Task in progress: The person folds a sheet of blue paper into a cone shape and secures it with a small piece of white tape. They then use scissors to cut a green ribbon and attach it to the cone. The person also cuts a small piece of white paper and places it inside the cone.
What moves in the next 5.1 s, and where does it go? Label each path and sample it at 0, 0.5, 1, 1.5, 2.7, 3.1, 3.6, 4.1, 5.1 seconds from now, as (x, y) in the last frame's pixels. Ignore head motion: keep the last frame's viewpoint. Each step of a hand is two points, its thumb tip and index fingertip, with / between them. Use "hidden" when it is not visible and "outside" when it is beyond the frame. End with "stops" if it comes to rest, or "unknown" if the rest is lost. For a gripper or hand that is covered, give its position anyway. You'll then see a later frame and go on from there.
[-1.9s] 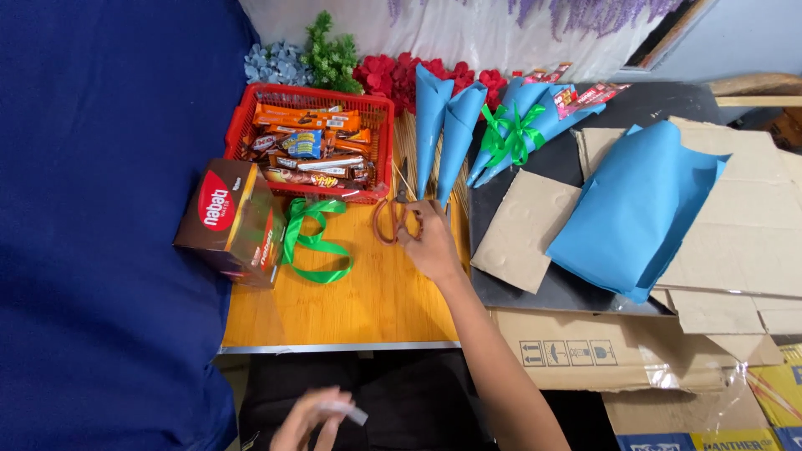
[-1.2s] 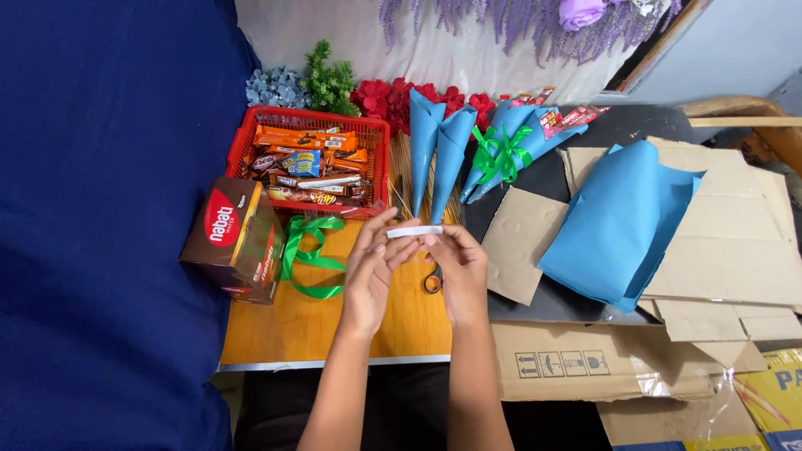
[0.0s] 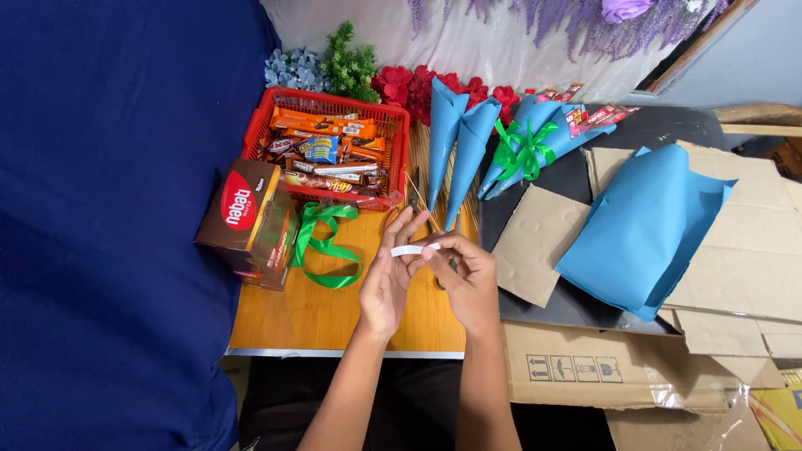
white tape strip: (412, 249) (420, 245) (412, 244) (420, 245) (426, 238) (419, 242) (418, 244) (416, 243) (428, 233)
left hand: (381, 251)/(407, 211) (372, 245)/(408, 206) (412, 245)/(415, 233) (424, 248)/(425, 236) (414, 248)/(412, 228) (411, 248)/(414, 247) (405, 248)/(418, 238) (403, 251)/(415, 240) (455, 295)/(427, 231)
right hand: (420, 249)/(420, 250) (431, 245)/(433, 244) (429, 242)/(424, 244) (437, 235)/(437, 238) (442, 232)/(440, 234) (463, 235)/(461, 216) (453, 273)/(467, 269) (454, 274)/(467, 271) (454, 277)/(471, 277)

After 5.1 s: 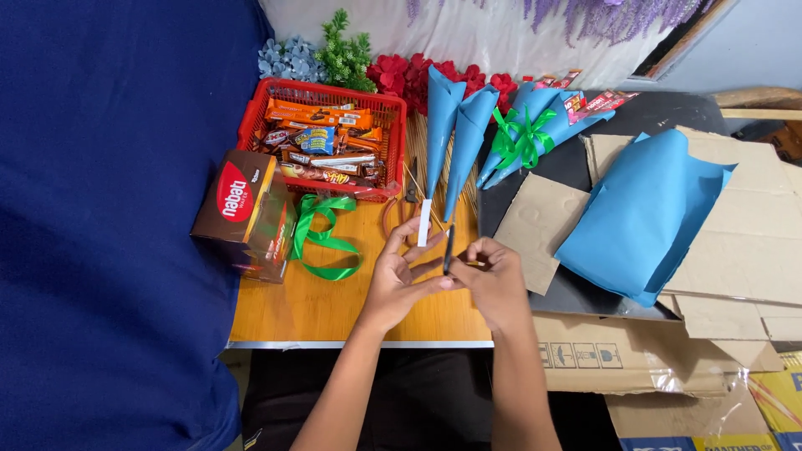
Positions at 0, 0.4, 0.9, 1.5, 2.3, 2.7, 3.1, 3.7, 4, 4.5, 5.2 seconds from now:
white tape strip: (425, 223) (407, 219) (403, 214) (419, 186) (415, 195) (409, 207) (403, 212) (393, 218) (384, 218) (368, 218) (403, 235)
black and orange scissors: (449, 248) (424, 237) (431, 203) (443, 116) (426, 118) (421, 125) (420, 128) (439, 137) (445, 175) (391, 236) (468, 209)
left hand: (453, 284)/(424, 221) (439, 283)/(405, 216) (437, 278)/(402, 210) (428, 222)/(414, 182) (425, 226)/(408, 191) (417, 228)/(405, 198) (404, 220)/(405, 208) (394, 219)/(395, 218) (383, 218)/(385, 217) (369, 217)/(372, 216) (403, 236)/(411, 231)
right hand: (452, 266)/(469, 266) (429, 266)/(447, 264) (419, 251)/(439, 232) (413, 172)/(433, 153) (413, 179)/(425, 161) (409, 188)/(420, 169) (408, 196)/(424, 175) (427, 186)/(437, 167) (443, 230)/(452, 216) (386, 275)/(399, 272) (422, 233)/(443, 223)

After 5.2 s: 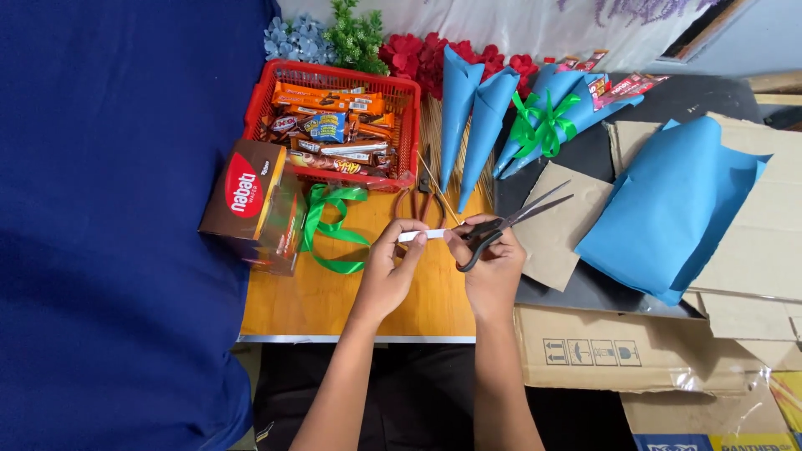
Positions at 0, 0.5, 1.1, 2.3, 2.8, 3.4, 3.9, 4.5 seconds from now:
white tape strip: (421, 236) (432, 230) (419, 236) (403, 226) stops
black and orange scissors: (506, 223) (516, 224) (504, 222) (423, 252) stops
left hand: (422, 236)/(429, 231) (424, 242)/(424, 223) (419, 235)/(420, 232) (403, 228)/(403, 221) (409, 232)/(409, 225) stops
right hand: (441, 234)/(464, 223) (451, 233)/(472, 223) (443, 238)/(460, 219) (402, 290)/(412, 276) (407, 286)/(416, 276) (410, 283)/(417, 274) (406, 283)/(413, 275) (404, 285)/(411, 277)

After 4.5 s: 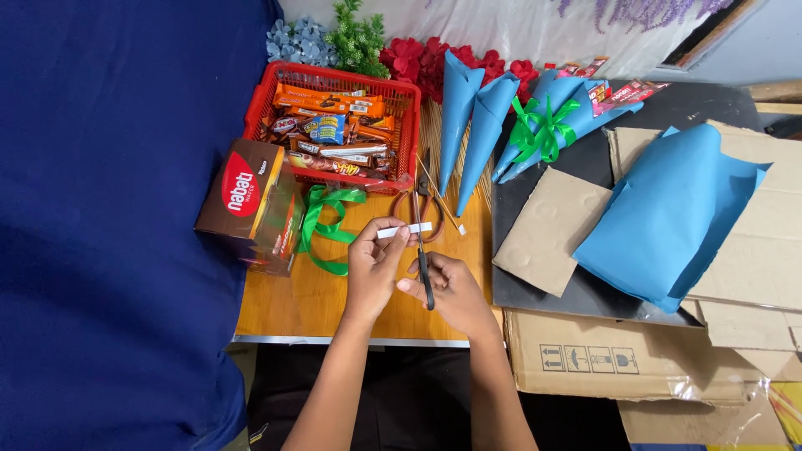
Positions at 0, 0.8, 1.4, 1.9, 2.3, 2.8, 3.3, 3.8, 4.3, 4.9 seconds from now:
white tape strip: (405, 229) (398, 228) (391, 230) (396, 225) (383, 229) (385, 226) (399, 215) (421, 199) (433, 179) (431, 180)
black and orange scissors: (421, 251) (417, 252) (422, 251) (433, 245) (430, 246) (427, 247) (468, 193) (453, 161) (430, 137) (417, 139)
left hand: (405, 232)/(406, 226) (399, 228)/(400, 222) (399, 227)/(400, 222) (393, 232)/(396, 223) (397, 225)/(391, 226) (396, 222)/(390, 222) (380, 224)/(396, 208) (408, 229)/(412, 197) (411, 237)/(413, 205) (412, 237)/(417, 204)
right hand: (401, 285)/(407, 277) (397, 286)/(404, 285) (401, 282)/(409, 283) (412, 276)/(419, 271) (408, 279)/(415, 274) (405, 278)/(413, 274) (420, 213)/(434, 207) (424, 192)/(433, 174) (428, 162)/(431, 150) (413, 165)/(423, 137)

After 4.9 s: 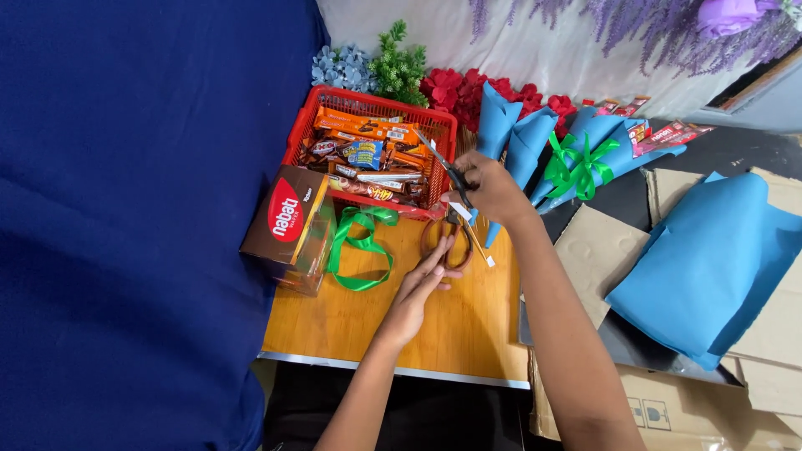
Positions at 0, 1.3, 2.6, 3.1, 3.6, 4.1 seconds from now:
black and orange scissors: (450, 170) (447, 166) (441, 271) (509, 268) (505, 260) (497, 272)
small white tape piece: hidden hidden (420, 240) (421, 252) (442, 264) (442, 265)
left hand: (440, 270)/(446, 236) (428, 268)/(437, 236) (419, 238)/(428, 244) (415, 251)/(413, 251) (438, 264)/(437, 261) (436, 264)/(436, 260)
right hand: (444, 196)/(455, 168) (443, 197)/(455, 175) (481, 297)/(432, 294) (503, 292)/(509, 293) (493, 282)/(504, 289) (482, 274)/(486, 285)

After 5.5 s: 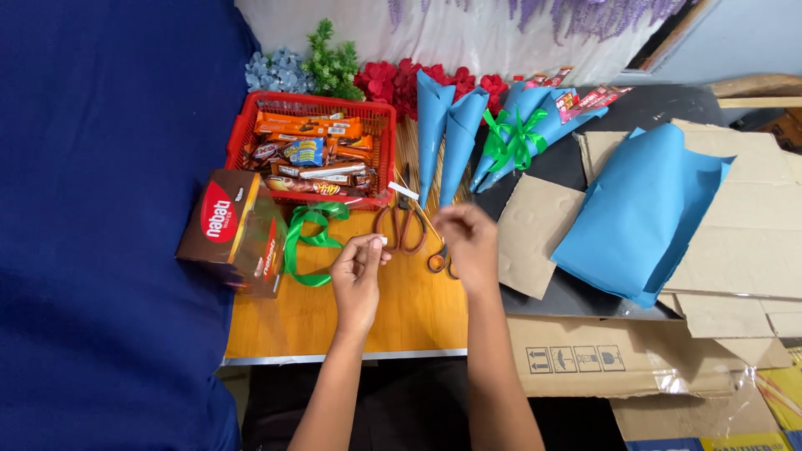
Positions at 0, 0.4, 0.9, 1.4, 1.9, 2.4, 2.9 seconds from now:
blue paper cone: (459, 143) (460, 140) (459, 119) (381, 200) (391, 227) (400, 249) (411, 228)
small white tape piece: (382, 239) (412, 251) (397, 249) (394, 257) (415, 284) (411, 307) (412, 276)
left hand: (376, 242)/(383, 238) (405, 253)/(402, 241) (392, 250)/(386, 236) (388, 260)/(354, 223) (405, 279)/(393, 242) (405, 304)/(396, 265) (406, 277)/(408, 244)
right hand: (437, 221)/(438, 213) (444, 185)/(464, 179) (437, 187)/(457, 176) (384, 291)/(400, 262) (419, 306)/(420, 289) (417, 316)/(412, 309) (417, 281)/(408, 280)

